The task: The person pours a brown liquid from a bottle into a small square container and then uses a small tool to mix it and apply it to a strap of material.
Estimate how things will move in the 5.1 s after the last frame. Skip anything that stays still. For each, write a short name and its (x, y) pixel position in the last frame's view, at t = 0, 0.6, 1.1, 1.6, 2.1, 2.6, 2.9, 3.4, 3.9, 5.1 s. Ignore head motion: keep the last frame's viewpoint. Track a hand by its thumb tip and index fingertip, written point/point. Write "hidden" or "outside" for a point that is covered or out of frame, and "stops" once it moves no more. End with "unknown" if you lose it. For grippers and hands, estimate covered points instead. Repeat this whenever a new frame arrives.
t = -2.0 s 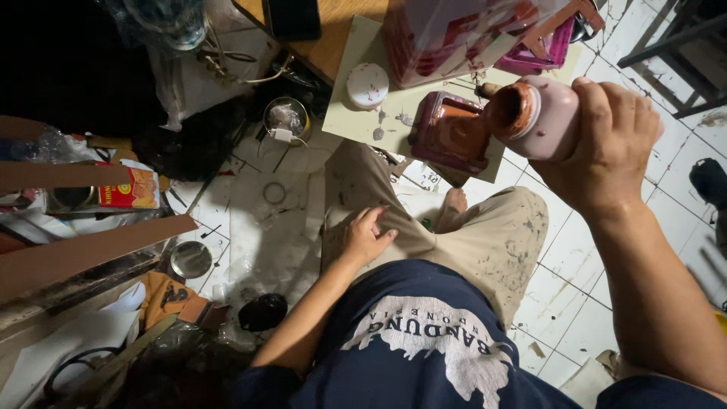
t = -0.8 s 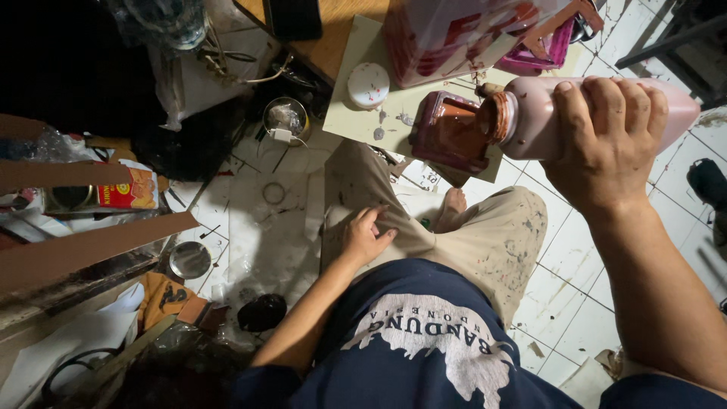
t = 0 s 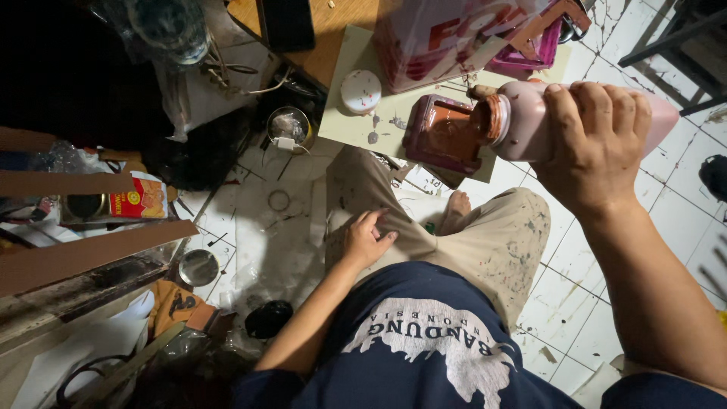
plastic paint bottle with yellow label: (575, 122) (545, 121) (561, 137) (568, 137) (574, 166) (560, 201) (568, 211) (556, 223) (546, 243) outside
white screw cap: (360, 91) (360, 91) (360, 91) (360, 91) (363, 92) (594, 179) (593, 190) (593, 209) (564, 201) outside
left hand: (395, 240)/(390, 218) (392, 242)/(390, 217) (396, 241)/(391, 218) (380, 137)/(358, 107) (377, 116)/(352, 102) (581, 225)/(603, 145) (577, 227)/(602, 164) (575, 245)/(613, 195) (512, 314)/(520, 199) (363, 49)/(297, 5)
right hand: (550, 122)/(556, 94) (511, 163)/(575, 91) (527, 170)/(605, 82) (533, 175)/(611, 109) (536, 198)/(622, 133) (503, 212)/(597, 163) (509, 224)/(599, 186) (511, 242)/(584, 199) (511, 276)/(576, 210) (579, 245)/(593, 233)

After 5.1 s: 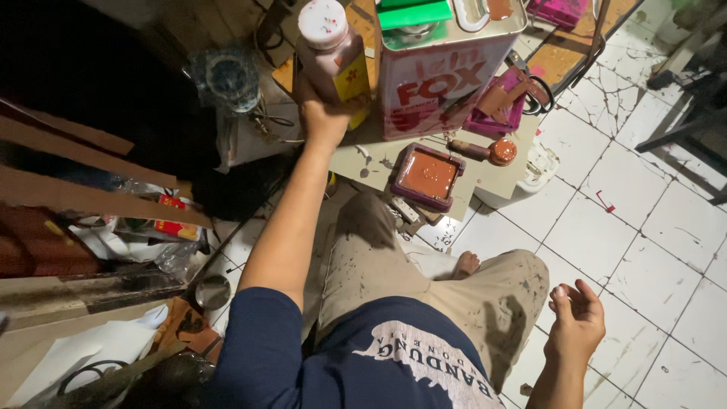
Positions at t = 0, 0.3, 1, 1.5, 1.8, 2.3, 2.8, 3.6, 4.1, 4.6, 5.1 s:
plastic paint bottle with yellow label: (336, 70) (342, 67) (335, 64) (345, 65) (349, 68) (351, 69) (352, 65) (349, 68) (350, 70) (347, 64) (344, 66)
white screw cap: (323, 22) (331, 19) (322, 22) (328, 23) (329, 22) (331, 21) (332, 21) (333, 21) (335, 24) (328, 20) (312, 32)
left hand: (365, 105)/(319, 73) (370, 102)/(323, 72) (363, 89)/(294, 44) (357, 39)/(317, 0) (357, 40)/(318, 9) (357, 41)/(319, 15) (353, 45)/(319, 11) (360, 40)/(321, 17) (348, 47)/(325, 11) (348, 40)/(313, 17) (319, 64)/(292, 21)
right hand: (564, 298)/(580, 289) (554, 281)/(571, 270) (496, 182)/(525, 148) (493, 177)/(509, 146) (495, 178)/(511, 150) (497, 177)/(516, 152) (498, 177)/(517, 151) (501, 177)/(516, 154) stops

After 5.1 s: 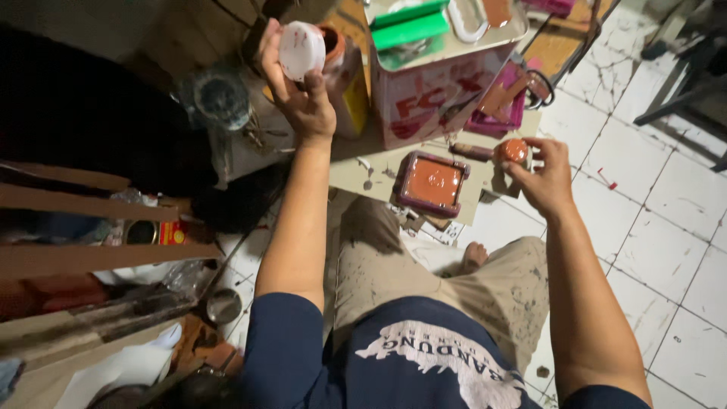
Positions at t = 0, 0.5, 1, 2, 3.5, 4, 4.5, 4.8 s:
plastic paint bottle with yellow label: (342, 83) (342, 83) (332, 79) (334, 227) (341, 243) (346, 247) (351, 255) (357, 264)
white screw cap: (301, 51) (371, 158) (368, 160) (368, 160) (368, 160) (366, 161) (363, 238) hidden
paint-covered inner bottle plug: (513, 152) (527, 142) (525, 142) hidden (355, 218) (359, 224) hidden hidden
left hand: (311, 85)/(279, 41) (382, 181)/(355, 153) (364, 111)/(297, 78) (372, 224)/(352, 200) (366, 265)/(334, 227) (371, 270)/(338, 233) (380, 278)/(353, 238) (385, 283)/(353, 244)
right hand: (509, 172)/(523, 149) (519, 165)/(540, 140) (516, 168)/(542, 135) (364, 183)/(348, 166) (375, 180)/(372, 155) (373, 182)/(367, 155) (370, 265)/(352, 224) (368, 275)/(361, 239)

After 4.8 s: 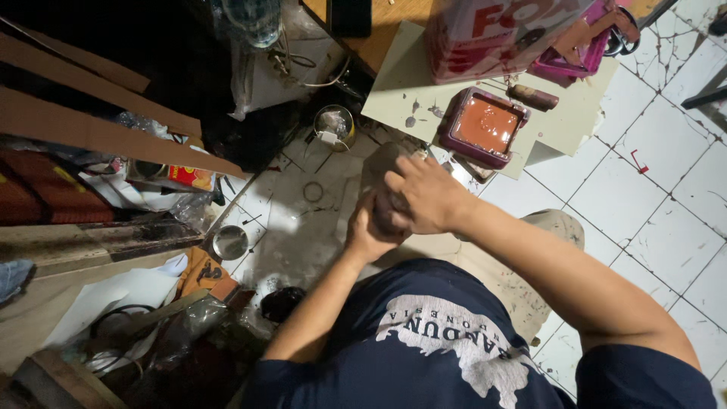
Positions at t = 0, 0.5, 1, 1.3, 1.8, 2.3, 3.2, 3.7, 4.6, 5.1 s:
plastic paint bottle with yellow label: (387, 214) hidden hidden hidden hidden hidden hidden (347, 152) outside outside
white screw cap: hidden hidden hidden hidden hidden hidden hidden (328, 126) outside hidden
left hand: (408, 238)/(380, 194) (416, 235)/(400, 165) (417, 213)/(426, 186) (410, 208)/(418, 187) (416, 205)/(422, 187) (410, 242)/(377, 196) (394, 252)/(378, 211) (362, 182)/(324, 135) (416, 8)/outside (418, 6)/outside
right hand: (397, 227)/(392, 189) (367, 239)/(371, 228) (379, 228)/(376, 214) (368, 237)/(374, 221) (371, 233)/(375, 212) (375, 228)/(375, 214) (362, 218)/(359, 188) (483, 235)/(483, 217) (562, 258)/(569, 247) (557, 227)/(563, 216)

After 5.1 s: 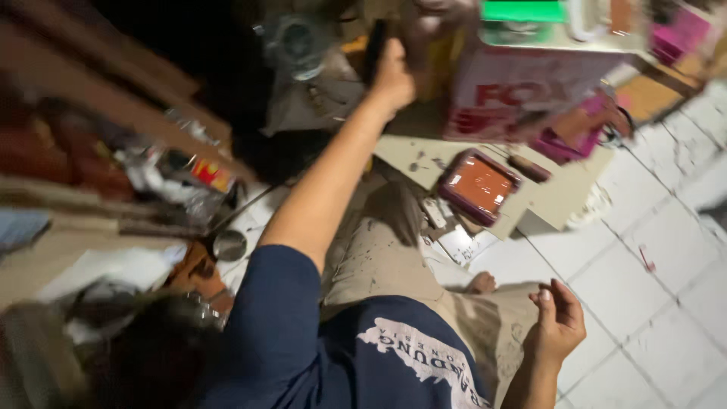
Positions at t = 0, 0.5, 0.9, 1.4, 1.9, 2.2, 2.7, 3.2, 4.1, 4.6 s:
plastic paint bottle with yellow label: (429, 40) hidden hidden hidden hidden hidden hidden (447, 46) stops
wooden-handled awl: (526, 168) (526, 168) (526, 168) (526, 168) (526, 168) (526, 168) (526, 168) (538, 169) (582, 205) (553, 206)
small cup of dark dye: hidden hidden outside outside outside (158, 249) (365, 168) (433, 170) (482, 162) (503, 174)
left hand: (456, 68)/(429, 26) (307, 223)/(284, 197) outside outside (44, 390)/outside (195, 249)/(144, 250) (368, 184)/(351, 159) (428, 188)/(426, 158) (464, 182)/(475, 146) (486, 182)/(498, 157)
right hand: (549, 299)/(558, 290) (480, 249)/(483, 244) (471, 249)/(481, 255) (475, 247)/(477, 249) (480, 253)/(483, 256) (488, 257)/(490, 254) (533, 272)/(542, 269) (544, 196)/(556, 173) (569, 228)/(588, 215) (544, 222)/(552, 213)

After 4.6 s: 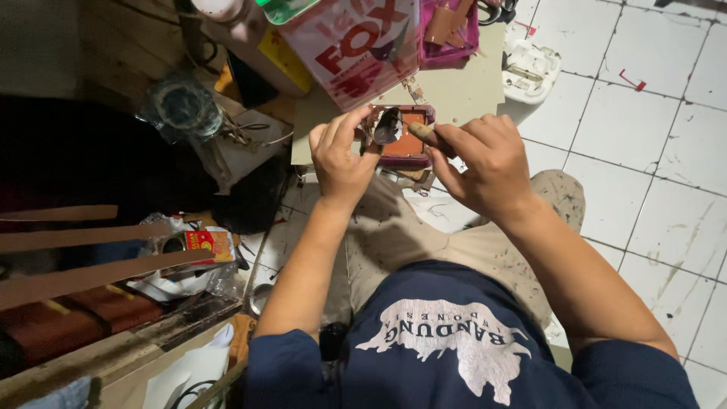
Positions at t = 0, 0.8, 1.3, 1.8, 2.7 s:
wooden-handled awl: (425, 134) (421, 138) (449, 121) (453, 96) (459, 89)
small cup of dark dye: (384, 126) (390, 130) (386, 125) (353, 134) (360, 140)
left hand: (383, 139)/(370, 114) (387, 134)/(376, 123) (383, 137)/(369, 119) (352, 153)/(337, 131) (357, 160)/(346, 134)
right hand: (435, 149)/(435, 137) (434, 151)/(439, 145) (469, 136)/(471, 125) (467, 110)/(470, 91) (461, 110)/(471, 86)

